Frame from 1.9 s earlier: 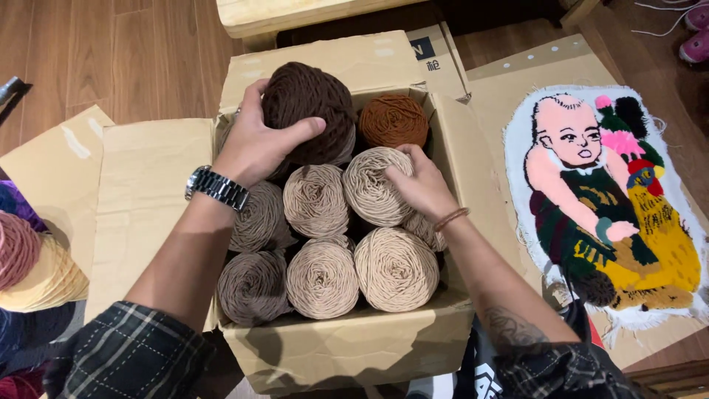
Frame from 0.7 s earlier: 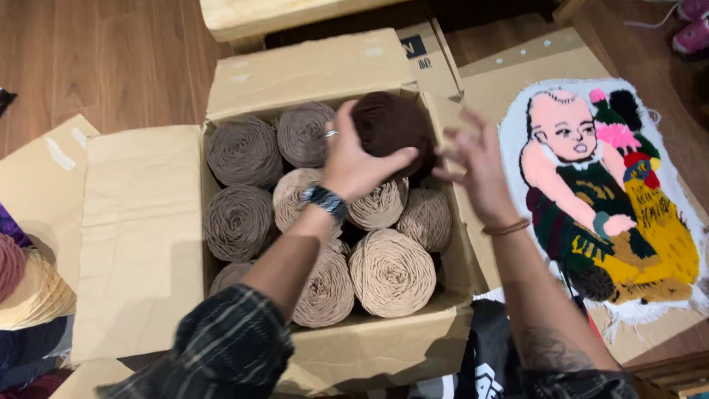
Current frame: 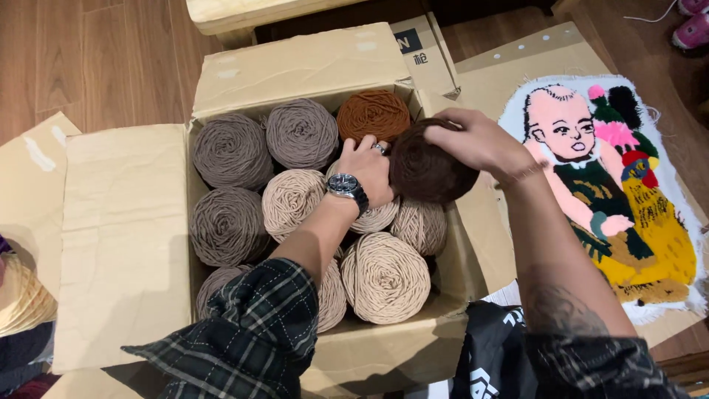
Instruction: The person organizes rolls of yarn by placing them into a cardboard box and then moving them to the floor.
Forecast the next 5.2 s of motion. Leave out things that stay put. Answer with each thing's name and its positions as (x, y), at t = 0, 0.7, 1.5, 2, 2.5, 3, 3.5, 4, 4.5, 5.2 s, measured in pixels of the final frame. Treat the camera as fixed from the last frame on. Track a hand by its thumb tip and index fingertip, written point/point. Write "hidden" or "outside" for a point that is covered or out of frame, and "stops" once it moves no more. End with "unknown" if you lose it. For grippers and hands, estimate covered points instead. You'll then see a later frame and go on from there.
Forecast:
dark brown yarn roll: (432, 162) (408, 149) (399, 140) (390, 149) (388, 147) (411, 166) (387, 176) hidden hidden hidden
beige yarn roll: (363, 197) (355, 181) (355, 181) (359, 191) (361, 195) (344, 195) (344, 195) hidden hidden hidden
taped cardboard box of brown yarn: (321, 219) (321, 219) (321, 219) (321, 219) (321, 219) (310, 224) (298, 234) (299, 217) (292, 220) (291, 212)
left hand: (386, 183)/(380, 172) (432, 224)/(414, 207) (403, 194)/(389, 158) (370, 186)/(363, 152) (372, 182)/(365, 146) (417, 175)/(413, 139) (180, 192)/(131, 168) (91, 272)/(44, 284) (206, 280)/(225, 249) (335, 272)/(302, 224)
right hand: (424, 135)/(430, 126) (394, 131)/(411, 107) (402, 146)/(403, 114) (383, 158)/(380, 128) (394, 148)/(392, 117) (514, 224)/(495, 236) (545, 251)/(533, 210) (321, 268)/(327, 219) (326, 255)/(330, 210) (340, 89)/(368, 73)

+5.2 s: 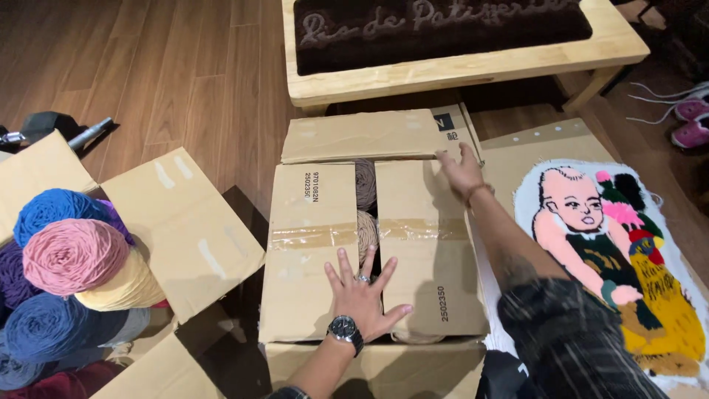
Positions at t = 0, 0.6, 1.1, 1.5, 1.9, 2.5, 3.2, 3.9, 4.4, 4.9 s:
taped cardboard box of brown yarn: (374, 246) (375, 246) (385, 257) (382, 243) (388, 243) (388, 222) (389, 224) (382, 212) (381, 189) (381, 186)
left hand: (410, 307)/(393, 258) (410, 306)/(396, 256) (403, 295)/(392, 249) (299, 295)/(264, 284) (299, 364)/(292, 367) (330, 244)/(306, 205) (329, 227)/(312, 206) (330, 208)/(312, 189) (329, 173)/(313, 161) (330, 174)/(315, 157)
right hand: (439, 154)/(461, 145) (448, 134)/(447, 145) (478, 127)/(458, 150) (440, 207)/(455, 182) (443, 209)/(455, 182) (459, 157)/(449, 164) (451, 230)/(452, 177) (446, 205)/(447, 159) (441, 170)/(439, 128) (436, 172)/(438, 132)

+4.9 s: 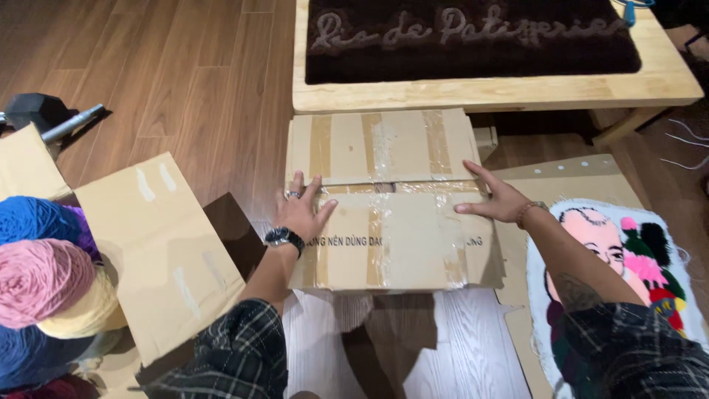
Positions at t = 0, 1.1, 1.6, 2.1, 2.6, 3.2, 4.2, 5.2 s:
taped cardboard box of brown yarn: (390, 199) (414, 169) stops
open cardboard box of colorful yarn: (67, 310) (67, 310) (111, 349) (129, 324) (155, 310) (141, 323) stops
pink yarn roll: (40, 282) (40, 282) (50, 364) (109, 326) outside outside outside outside
denim blue yarn roll: (24, 352) (24, 352) (24, 352) (24, 352) (24, 352) (24, 352) outside outside
left hand: (335, 203)/(319, 179) (125, 397)/outside outside outside outside outside outside outside
right hand: (460, 213)/(466, 163) (300, 296)/(315, 290) (76, 339)/(133, 276) (114, 308)/(140, 272) outside outside outside outside

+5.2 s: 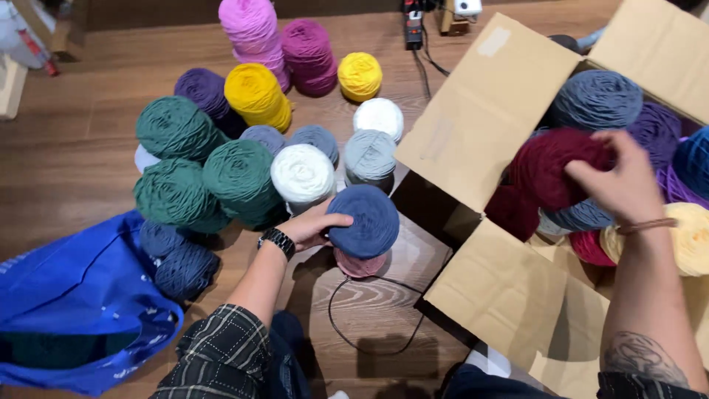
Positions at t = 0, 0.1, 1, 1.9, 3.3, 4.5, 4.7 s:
denim blue yarn roll: (362, 221) (345, 238) (259, 261) (239, 252) stops
maroon yarn roll: (559, 168) (535, 161) (307, 248) (296, 244) stops
gray-blue yarn roll: hidden hidden hidden (548, 152) (538, 198) (205, 303) (209, 299)
gray-blue yarn roll: (596, 103) (596, 103) (596, 103) (596, 103) (558, 102) (266, 297) (255, 296)
left hand: (346, 220)/(354, 205) (329, 235)/(340, 217) (249, 236)/(242, 230) (550, 161)/(516, 160) (516, 209)/(483, 174) (208, 312)/(209, 315) (212, 304)/(200, 301)
right hand: (570, 171)/(584, 144) (551, 165)/(554, 126) (310, 244)/(320, 232) (595, 176)/(610, 166) (603, 107)/(566, 100) (275, 291)/(290, 279) (268, 291)/(280, 277)

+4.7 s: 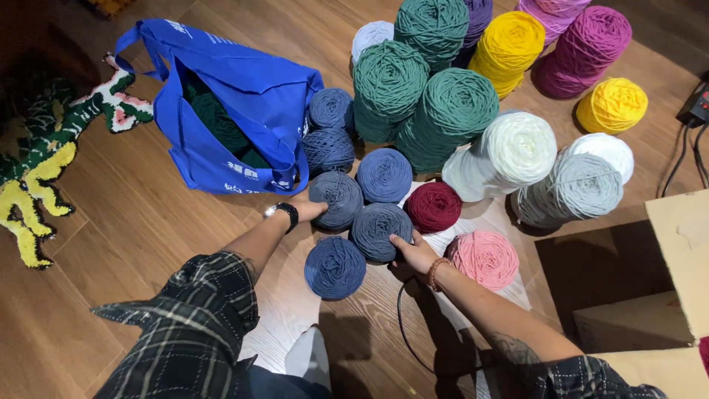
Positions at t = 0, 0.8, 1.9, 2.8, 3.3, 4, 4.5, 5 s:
bright blue yarn roll: hidden hidden outside outside (500, 175) (415, 184) (429, 188) (429, 188)
cream yellow yarn roll: outside outside outside outside outside (484, 242) (508, 252) (482, 251)
left hand: (330, 204)/(317, 193) (597, 210)/(577, 205) outside outside (491, 157)/(490, 147) (411, 170)/(402, 147) (552, 257)/(531, 243) (451, 268)/(517, 246)
right hand: (388, 235)/(399, 231) (671, 209)/(640, 192) outside outside unknown

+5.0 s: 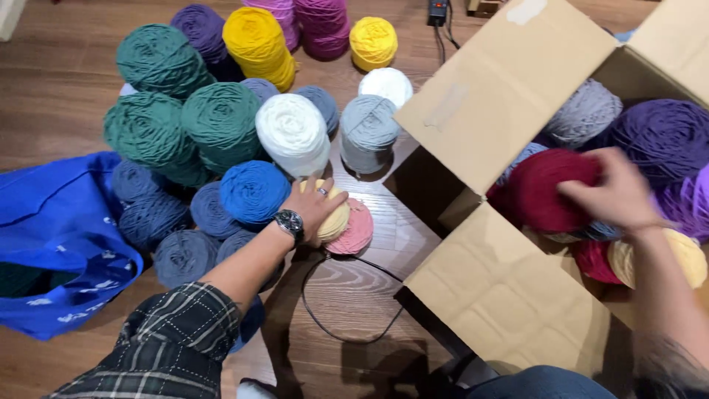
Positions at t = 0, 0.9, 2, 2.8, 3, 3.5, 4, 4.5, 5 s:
maroon yarn roll: (285, 205) (285, 205) (274, 216) (335, 190) (330, 188) (354, 184) (354, 184) (354, 184) hidden
bright blue yarn roll: (255, 192) (255, 192) (220, 195) (262, 196) (264, 197) (268, 202) stops
cream yellow yarn roll: (326, 213) (349, 250) (305, 281) stops
maroon yarn roll: (553, 191) (331, 196) (296, 212) (296, 212) (296, 212) hidden hidden hidden hidden
slate blue yarn roll: (585, 208) (585, 208) (585, 208) (585, 208) (585, 208) (585, 208) (583, 204) (533, 160) (361, 182)
left hand: (312, 241)/(345, 193) (342, 262)/(370, 232) (244, 213)/(193, 175) (273, 226)/(247, 173) (278, 226)/(251, 178) (364, 208)/(345, 204) (450, 167)/(436, 170) (444, 143)/(439, 129) (350, 165)/(356, 169)
right hand: (567, 189)/(584, 162) (333, 189)/(352, 177) (275, 201)/(295, 200) (336, 186)/(353, 174) (333, 186)/(353, 168) (619, 134)/(591, 151) (601, 205)/(627, 201) (576, 160)/(572, 155) (538, 134)/(524, 138)

